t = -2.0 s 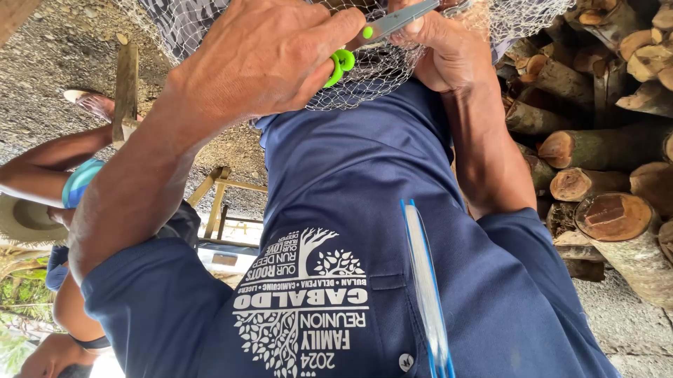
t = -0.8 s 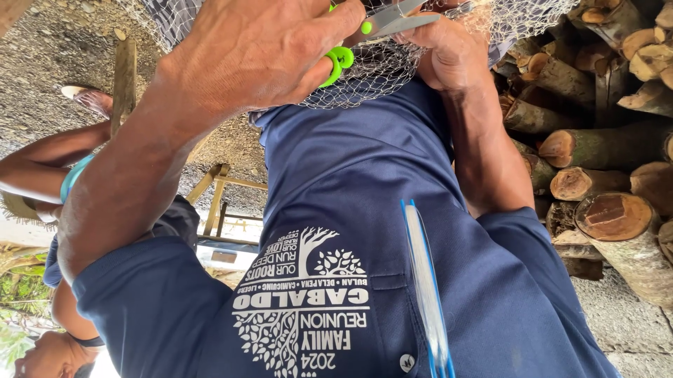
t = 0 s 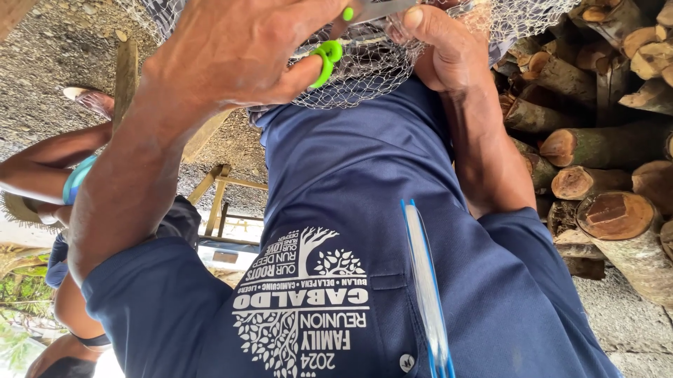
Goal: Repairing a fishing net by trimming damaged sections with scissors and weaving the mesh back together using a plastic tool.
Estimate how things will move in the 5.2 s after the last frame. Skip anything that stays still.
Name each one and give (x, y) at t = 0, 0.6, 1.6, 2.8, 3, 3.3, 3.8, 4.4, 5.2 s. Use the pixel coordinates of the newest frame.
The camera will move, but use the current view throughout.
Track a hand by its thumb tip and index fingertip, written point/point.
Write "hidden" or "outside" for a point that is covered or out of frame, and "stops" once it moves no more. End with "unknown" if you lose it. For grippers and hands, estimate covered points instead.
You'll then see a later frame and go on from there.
green-handled scissors: (345, 21) (330, 21) (347, 17) (362, 23) (362, 24) (361, 27) (328, 18) (329, 23) (361, 26)
left hand: (312, 55)/(330, 19) (297, 52)/(315, 16) (317, 35)/outside (334, 58)/outside (336, 52)/outside (335, 52)/(353, 10) (311, 51)/(321, 4) (311, 60)/(331, 0) (337, 55)/(352, 5)
right hand: (406, 16)/(399, 12) (406, 18)/outside outside/(431, 10) (414, 3)/(416, 12) (411, 5)/(414, 11) (412, 9)/outside (422, 2)/(414, 9) (398, 17)/(402, 22) outside/(418, 16)

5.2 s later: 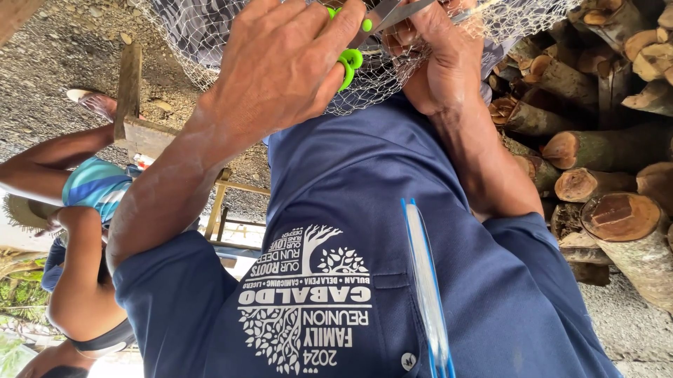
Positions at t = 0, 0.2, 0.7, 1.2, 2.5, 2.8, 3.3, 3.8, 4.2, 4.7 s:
green-handled scissors: (365, 28) (367, 27) (370, 26) (338, 30) (351, 29) (329, 23) (328, 23) (333, 21) (328, 22) (336, 20)
white fishing net: (376, 61) (376, 61) (377, 62) (369, 57) (367, 61) (365, 57) (357, 59) stops
left hand: (340, 57)/(356, 8) (340, 57)/(361, 6) (336, 59)/(361, 10) (323, 67)/(332, 18) (323, 56)/(339, 15) (306, 57)/(325, 13) (305, 48)/(320, 9) (313, 36)/outside (304, 46)/(320, 5) (314, 36)/(323, 7)
right hand: (413, 3)/(420, 20) (414, 6)/(428, 20) (415, 6)/(425, 17) outside/(401, 9) (414, 5)/(426, 20) outside/(414, 8) (422, 3)/(413, 9) (416, 5)/(409, 12) (420, 5)/(416, 12) (418, 7)/(414, 15)

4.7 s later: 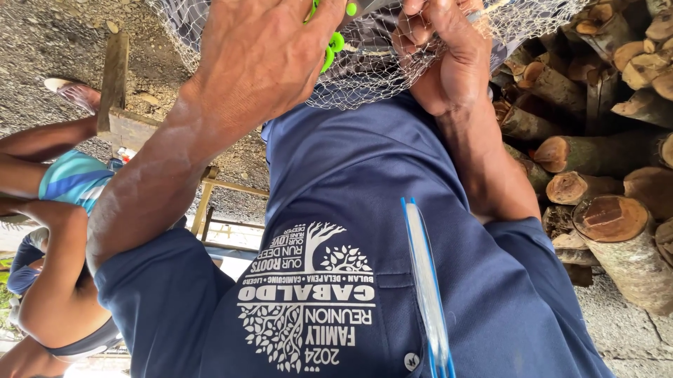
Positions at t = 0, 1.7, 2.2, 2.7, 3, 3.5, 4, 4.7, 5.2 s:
green-handled scissors: (348, 14) hidden hidden hidden outside stops
blue plastic netting needle: (426, 289) (426, 289) (426, 289) (426, 289) (426, 289) (400, 251) (392, 23) outside outside
white fishing net: (368, 55) outside (349, 1) (352, 3) (339, 20) (339, 26) (390, 40) (389, 31) (397, 33)
left hand: (325, 29)/outside outside unknown

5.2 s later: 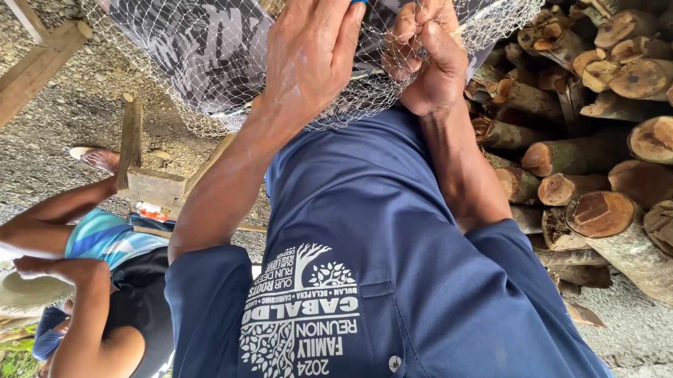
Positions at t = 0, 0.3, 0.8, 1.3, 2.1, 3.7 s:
blue plastic netting needle: (357, 3) (364, 5) (361, 8) (382, 55) (418, 135) (370, 81)
white fishing net: (357, 63) (363, 65) (367, 72) (293, 85) (311, 130) (339, 134)
left hand: (357, 9)/outside (362, 13)/outside (370, 19)/outside (417, 38)/(417, 44) (431, 190)/(450, 186) (366, 73)/(363, 74)
right hand: (423, 27)/(422, 24) (424, 29)/(423, 26) (421, 35)/(420, 33) (428, 54)/(402, 46) (434, 82)/(414, 76) (380, 132)/(359, 99)

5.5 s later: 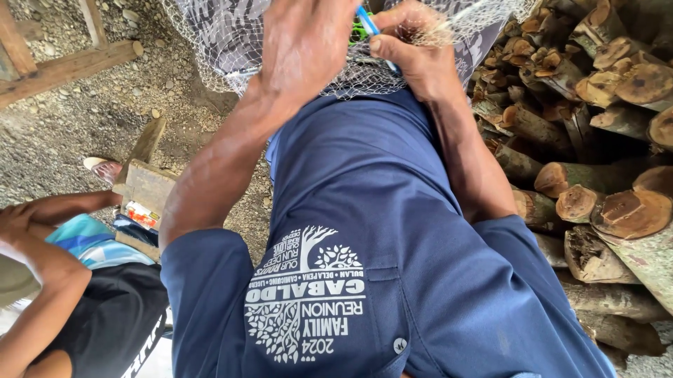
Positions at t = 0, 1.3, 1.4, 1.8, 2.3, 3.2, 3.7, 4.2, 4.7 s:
blue plastic netting needle: (373, 34) (369, 8) (368, 6) outside (452, 15) (468, 162) (508, 204) (564, 255) (587, 261)
white fishing net: (352, 61) (348, 50) (356, 53) (370, 51) (311, 42) (334, 50) (336, 50) (338, 41) (348, 39)
left hand: outside outside (355, 8)/outside (376, 0)/outside outside (469, 158)/(493, 157) (500, 186)/(526, 195) (550, 230)/(578, 242) (567, 243)/(603, 250)
right hand: (366, 40)/(372, 27) outside/(417, 7) outside/(417, 6) outside/(418, 7) (412, 22)/(409, 15) (424, 9)/(424, 27) (427, 11)/(432, 27) (437, 11)/(432, 20) (435, 14)/(429, 8)

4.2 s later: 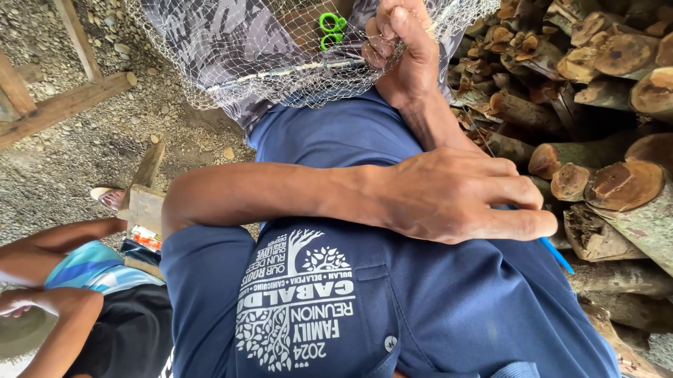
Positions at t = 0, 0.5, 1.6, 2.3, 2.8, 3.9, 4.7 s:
blue plastic netting needle: (540, 237) (570, 242) (615, 223) (635, 215) (634, 205) hidden (382, 21)
white fishing net: (305, 55) (313, 51) (322, 53) (323, 55) (321, 56) (345, 62) (266, 42)
left hand: (525, 214)/(552, 223) (550, 225)/(584, 229) (582, 202)/(618, 209) (605, 196)/(633, 205) (609, 191)/(623, 192) unknown
right hand: (393, 15)/(392, 24) (393, 19)/(387, 13) (379, 37)/(394, 21) (383, 34)/(393, 21) (382, 30)/(388, 22) (387, 32)/(390, 37) (381, 33)/(391, 45)

